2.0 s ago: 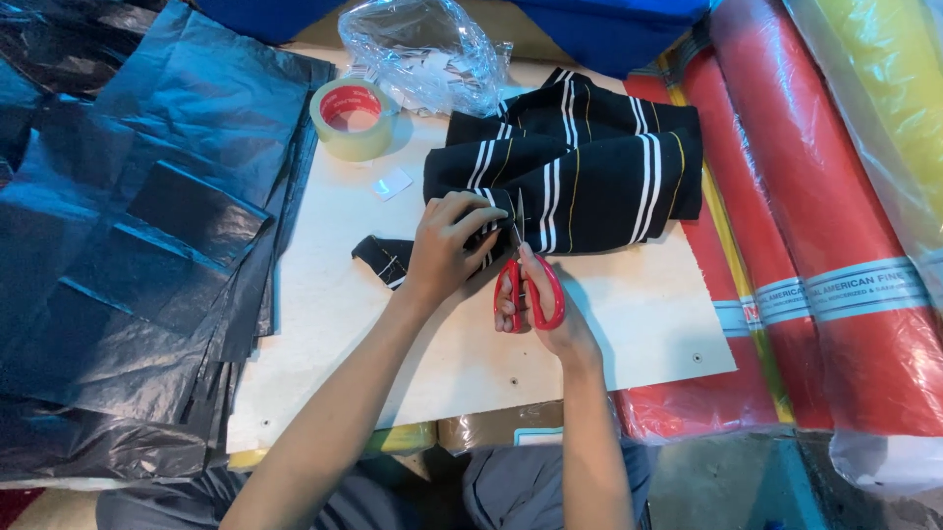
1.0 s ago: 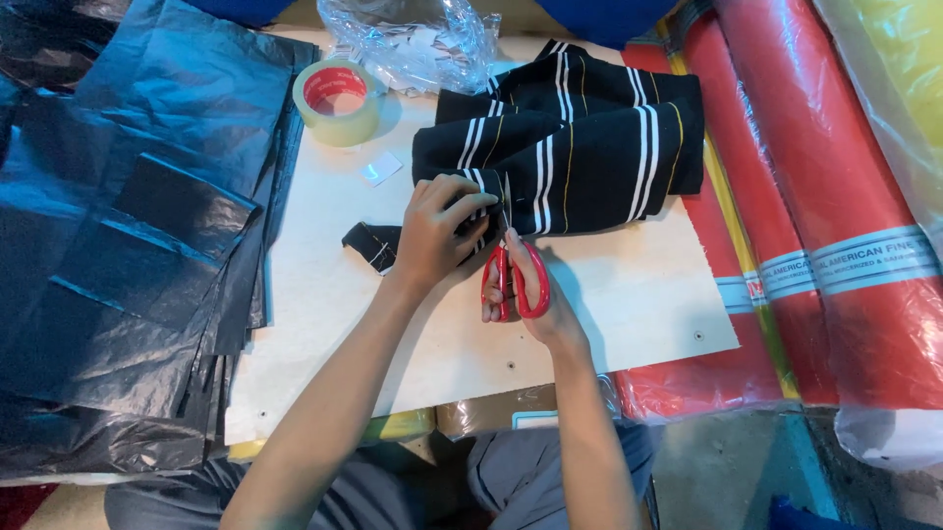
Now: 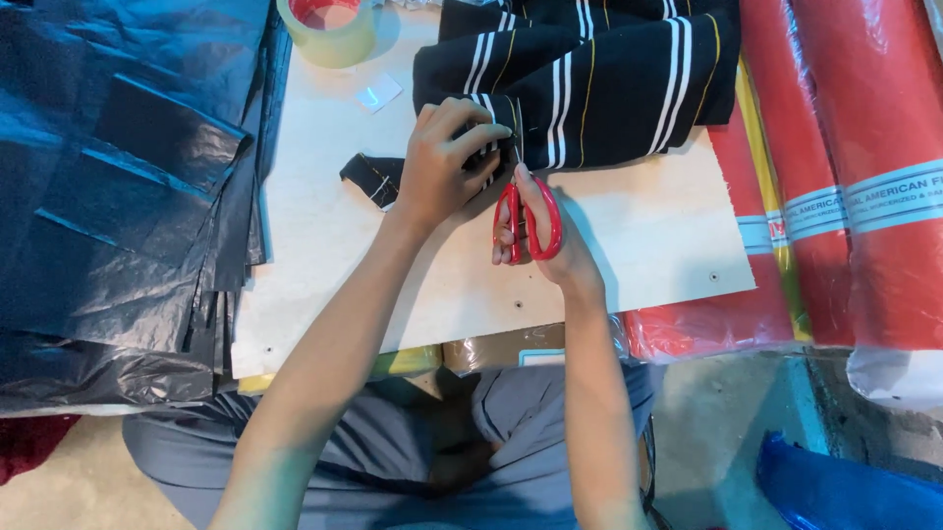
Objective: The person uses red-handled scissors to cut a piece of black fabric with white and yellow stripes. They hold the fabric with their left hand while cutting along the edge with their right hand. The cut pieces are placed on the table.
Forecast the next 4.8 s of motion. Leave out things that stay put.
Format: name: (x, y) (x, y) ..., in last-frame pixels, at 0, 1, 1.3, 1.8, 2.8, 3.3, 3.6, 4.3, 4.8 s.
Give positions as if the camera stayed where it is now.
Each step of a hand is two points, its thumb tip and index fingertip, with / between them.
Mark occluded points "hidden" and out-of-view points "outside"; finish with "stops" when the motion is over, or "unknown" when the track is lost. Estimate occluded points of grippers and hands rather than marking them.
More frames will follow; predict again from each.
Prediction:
left hand: (500, 150)/(500, 137) (503, 145)/(498, 130) (503, 146)/(501, 133) (501, 149)/(500, 135) (502, 142)/(500, 130) (501, 139)/(505, 130) (482, 100)/(472, 109) (476, 104)/(450, 98) (496, 116)/(448, 77)

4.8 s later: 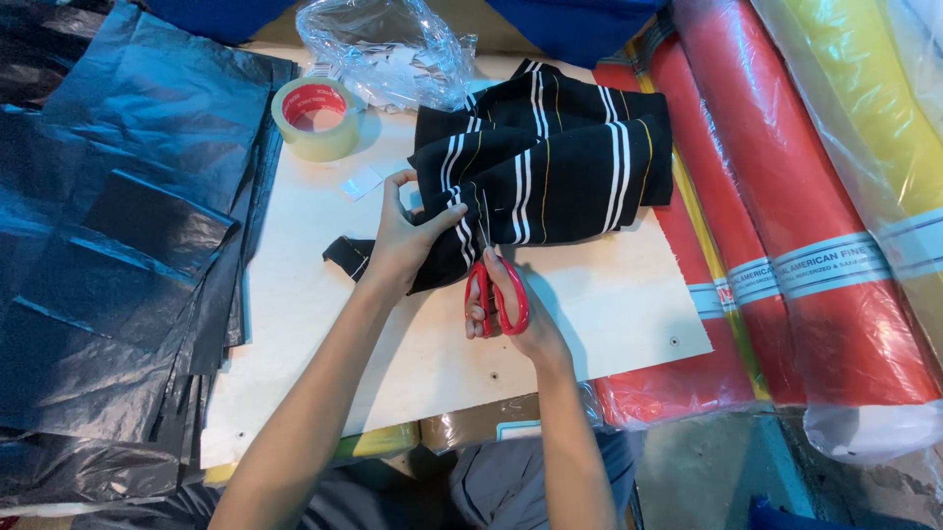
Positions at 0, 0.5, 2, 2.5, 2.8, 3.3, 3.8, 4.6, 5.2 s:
left hand: (464, 207)/(422, 173) (465, 206)/(429, 161) (482, 218)/(416, 165) (482, 221)/(467, 185) (482, 224)/(466, 185) (481, 216)/(465, 188) (473, 218)/(461, 191) (457, 200)/(444, 201) (457, 213)/(440, 161)

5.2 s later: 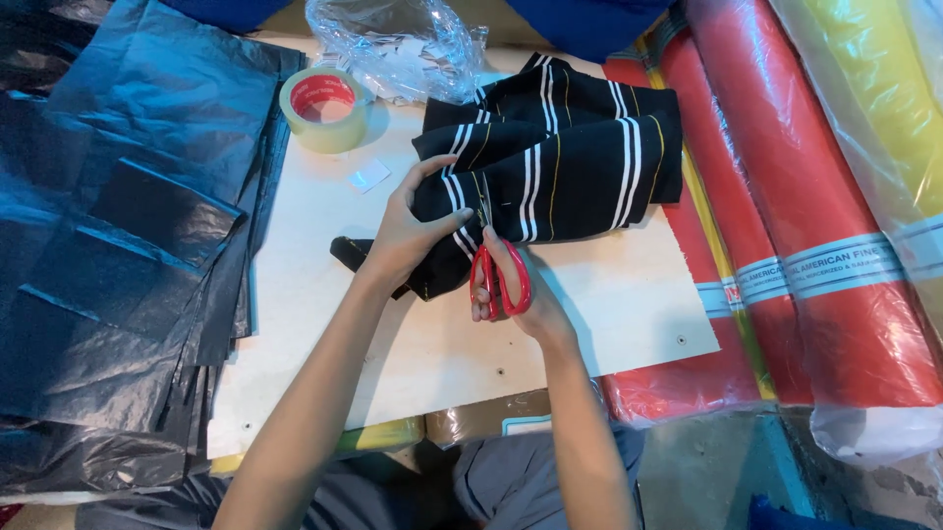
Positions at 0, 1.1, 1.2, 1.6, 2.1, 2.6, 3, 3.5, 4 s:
left hand: (470, 206)/(454, 153) (474, 209)/(448, 143) (473, 209)/(449, 143) (474, 210)/(450, 144) (459, 182)/(450, 154) (439, 183)/(441, 146) (455, 192)/(437, 147) (455, 200)/(435, 156) (469, 207)/(440, 158)
right hand: (483, 233)/(472, 281) (477, 227)/(475, 272) (476, 227)/(476, 273) (476, 227)/(477, 276) (480, 232)/(478, 279) (503, 242)/(490, 294) (497, 243)/(488, 295) (489, 229)/(476, 280) (494, 229)/(478, 280)

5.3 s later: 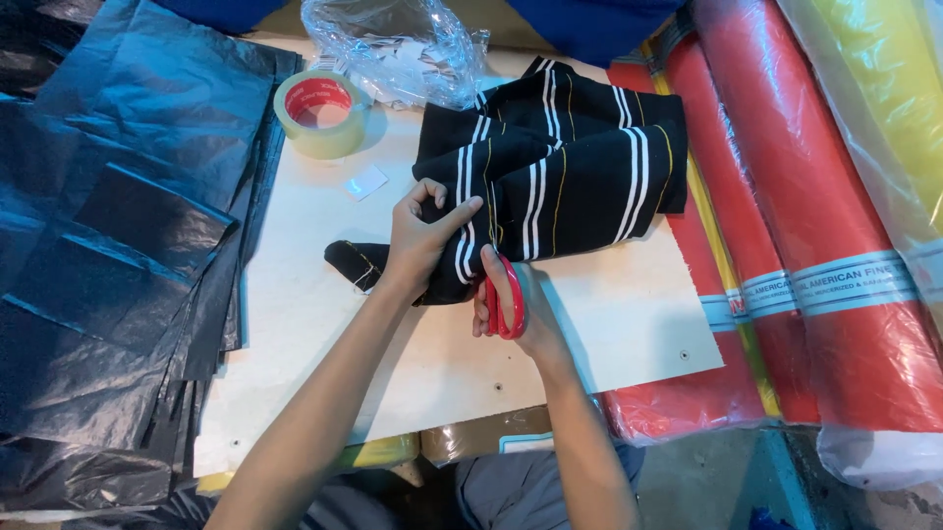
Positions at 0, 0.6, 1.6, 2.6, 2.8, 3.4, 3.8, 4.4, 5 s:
left hand: (474, 194)/(449, 203) (476, 199)/(451, 204) (476, 200)/(451, 205) (477, 202)/(455, 208) (474, 200)/(454, 206) (459, 176)/(452, 157) (462, 188)/(461, 162) (475, 209)/(466, 177) (475, 207)/(467, 175)
right hand: (482, 251)/(478, 301) (483, 253)/(479, 298) (489, 246)/(482, 297) (492, 242)/(475, 296) (489, 243)/(474, 296) (479, 246)/(470, 304) (487, 246)/(471, 303) (483, 244)/(471, 286) (486, 239)/(475, 281)

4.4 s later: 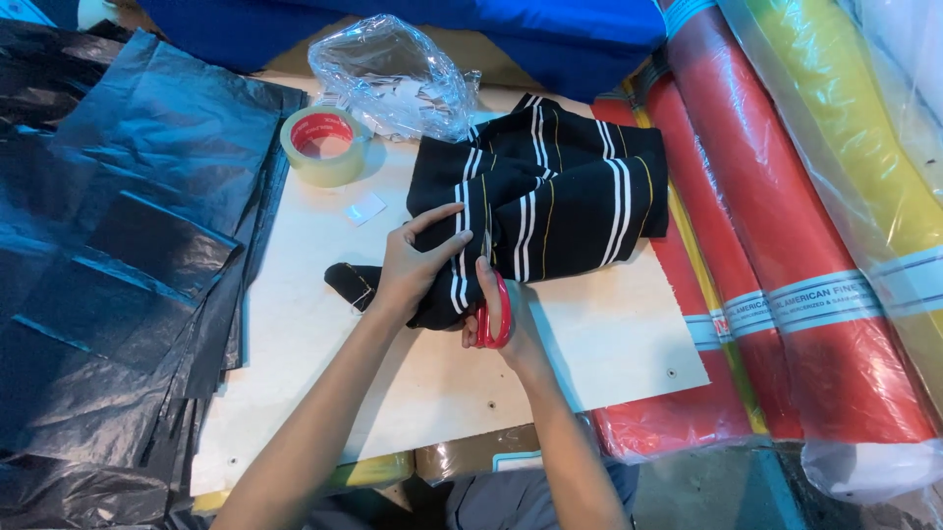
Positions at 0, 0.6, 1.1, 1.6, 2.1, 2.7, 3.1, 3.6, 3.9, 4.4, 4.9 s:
left hand: (468, 233)/(461, 204) (468, 231)/(461, 202) (468, 231)/(460, 202) (466, 233)/(459, 204) (465, 235)/(459, 206) (467, 237)/(460, 207) (463, 235)/(459, 208) (427, 220)/(423, 203) (462, 230)/(463, 202) (444, 221)/(451, 213) (453, 230)/(466, 219)

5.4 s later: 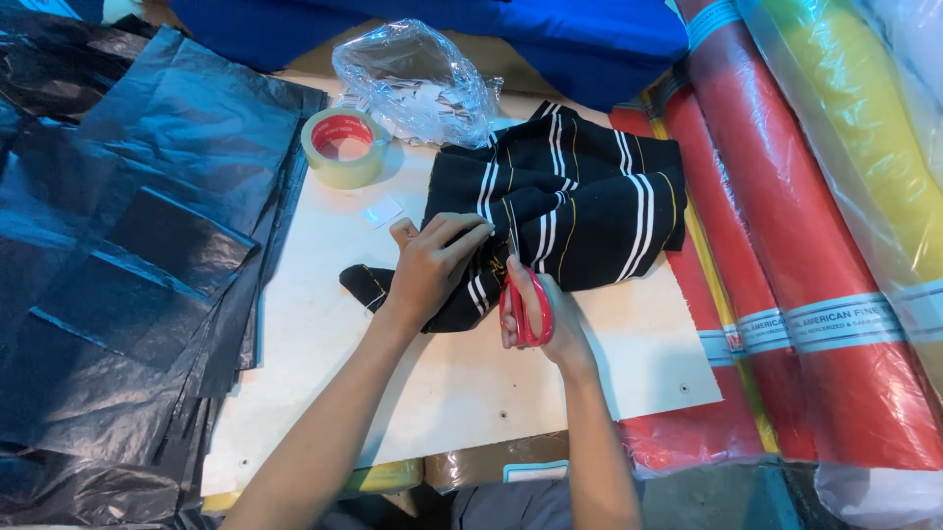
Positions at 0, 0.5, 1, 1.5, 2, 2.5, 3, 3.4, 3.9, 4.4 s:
red-handled scissors: (522, 281) (522, 286) (523, 286) (522, 288) (521, 289) (521, 285) (521, 283) (520, 284) (522, 288) (548, 215)
left hand: (473, 235)/(490, 226) (473, 233)/(488, 227) (473, 234)/(487, 228) (472, 237)/(486, 231) (473, 239)/(485, 232) (474, 246)/(492, 239) (470, 245)/(489, 232) (470, 244)/(487, 233) (470, 236)/(474, 226) (491, 248)/(490, 246)
right hand: (506, 259)/(502, 316) (506, 268)/(508, 318) (507, 269)/(509, 318) (505, 270)/(513, 324) (505, 270)/(510, 322) (504, 268)/(509, 320) (506, 267)/(507, 317) (503, 267)/(511, 318) (510, 268)/(509, 327) (503, 221)/(522, 244)

